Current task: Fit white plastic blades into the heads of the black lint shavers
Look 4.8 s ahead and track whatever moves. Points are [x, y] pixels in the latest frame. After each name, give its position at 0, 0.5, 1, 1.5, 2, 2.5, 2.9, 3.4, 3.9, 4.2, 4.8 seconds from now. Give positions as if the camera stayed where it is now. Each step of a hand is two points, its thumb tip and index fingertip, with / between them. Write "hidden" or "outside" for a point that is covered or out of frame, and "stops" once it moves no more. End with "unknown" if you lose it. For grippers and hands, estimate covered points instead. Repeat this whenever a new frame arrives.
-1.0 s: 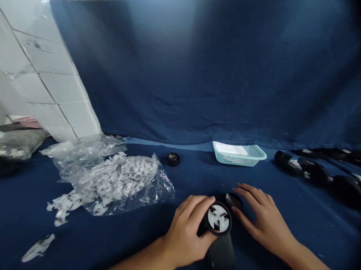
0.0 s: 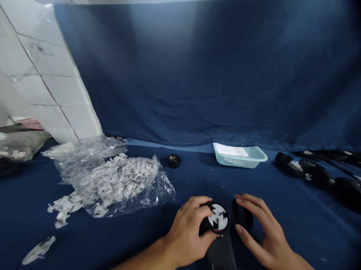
round metal mesh cap with black rim: [242, 214] [243, 220] [240, 231] [248, 239] [244, 235] stops
right hand: [240, 223]/[236, 203] [245, 235]/[229, 216] [240, 245]/[225, 227] [245, 243]/[239, 225] [245, 237]/[239, 224] stops

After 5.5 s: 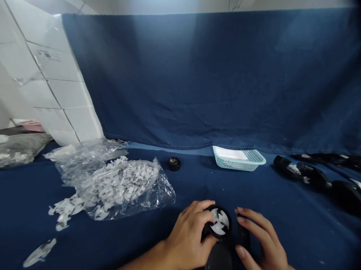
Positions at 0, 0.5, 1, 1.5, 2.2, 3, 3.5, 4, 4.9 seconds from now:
black lint shaver body: [219, 248] [219, 249] [215, 247] [215, 246] [214, 246] [214, 246] [214, 246] [213, 243] [212, 242]
round metal mesh cap with black rim: [243, 236] [245, 211] [219, 211] [217, 213] stops
left hand: [212, 235]/[215, 222] [215, 239]/[211, 220] [219, 239]/[204, 211] [219, 239]/[203, 212] [219, 237]/[202, 212] [218, 233]/[202, 212] stops
right hand: [244, 242]/[240, 224] [241, 224]/[257, 224] [219, 219]/[229, 213] [218, 222]/[222, 207] [217, 225]/[221, 206] [215, 225]/[217, 206] [213, 223]/[212, 206] [213, 222]/[208, 199] [214, 223]/[205, 209]

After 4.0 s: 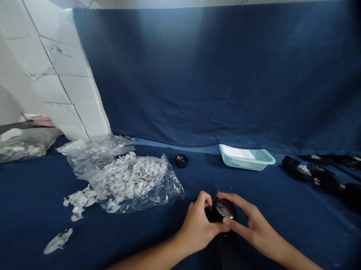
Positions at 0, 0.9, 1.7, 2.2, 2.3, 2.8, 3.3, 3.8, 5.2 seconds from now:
black lint shaver body: [225, 238] [223, 238] [221, 238] [224, 239] [223, 239] [219, 243] [220, 249] [226, 247] [230, 212]
round metal mesh cap with black rim: [225, 209] [226, 210] [226, 213] [230, 223] [229, 223] [227, 222] [226, 218] [226, 215] [212, 193]
left hand: [229, 230]/[212, 209] [229, 230]/[211, 210] [231, 241]/[215, 203] [229, 254]/[220, 192] [229, 254]/[220, 192] [227, 253]/[222, 195] [228, 257]/[223, 197] [233, 243]/[220, 196] [214, 208]/[213, 183]
right hand: [225, 218]/[219, 196] [226, 219]/[215, 205] [239, 231]/[217, 215] [244, 236]/[221, 234] [242, 241]/[214, 226] [234, 242]/[207, 216] unknown

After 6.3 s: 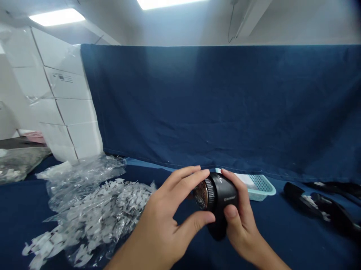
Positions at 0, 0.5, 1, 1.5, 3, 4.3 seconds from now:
black lint shaver body: [220, 202] [218, 199] [222, 205] [216, 216] [229, 224] [221, 203]
round metal mesh cap with black rim: [204, 193] [205, 193] [204, 200] [190, 206] [204, 197] [199, 194]
left hand: [211, 213]/[209, 173] [210, 210]/[210, 172] [210, 212]/[209, 179] [203, 196]/[204, 208] [214, 233]/[228, 212] [203, 215]/[198, 171]
right hand: [226, 210]/[223, 174] [224, 215]/[227, 179] [217, 229]/[233, 199] [205, 234]/[223, 221] [228, 201]/[218, 177] [214, 224]/[222, 183]

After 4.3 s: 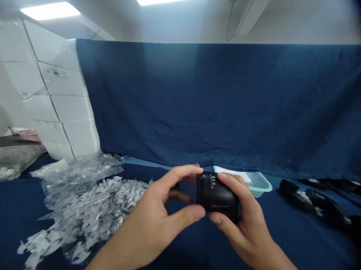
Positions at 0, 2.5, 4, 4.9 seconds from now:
black lint shaver body: [218, 197] [218, 253] [207, 241] [214, 239]
round metal mesh cap with black rim: [197, 189] [197, 214] [205, 213] [218, 213]
left hand: [200, 209]/[196, 167] outside/[218, 202] [203, 227]/[203, 210] [206, 241]/[203, 209]

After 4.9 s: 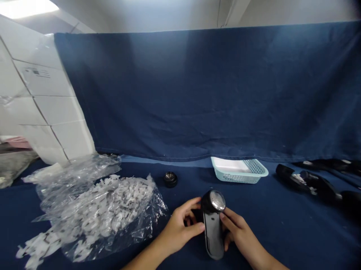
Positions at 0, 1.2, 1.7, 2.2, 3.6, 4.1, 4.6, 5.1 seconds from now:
black lint shaver body: [213, 225] [214, 218] [204, 221] [193, 219] [200, 223] [208, 226] [205, 224] [205, 219]
round metal mesh cap with black rim: [217, 200] [222, 200] [202, 197] hidden hidden [198, 205] hidden hidden
left hand: [205, 227]/[201, 199] [201, 221]/[206, 204] [195, 212]/[195, 195] [185, 213]/[190, 194] [204, 235]/[204, 216] [212, 252]/[212, 225] [206, 234]/[197, 222] [208, 235]/[192, 222]
right hand: [217, 212]/[212, 211] [217, 217]/[212, 218] [219, 218]/[213, 213] [217, 221]/[210, 217] [214, 240]/[210, 208] [218, 235]/[215, 203] [221, 221]/[220, 200] [216, 220]/[213, 219]

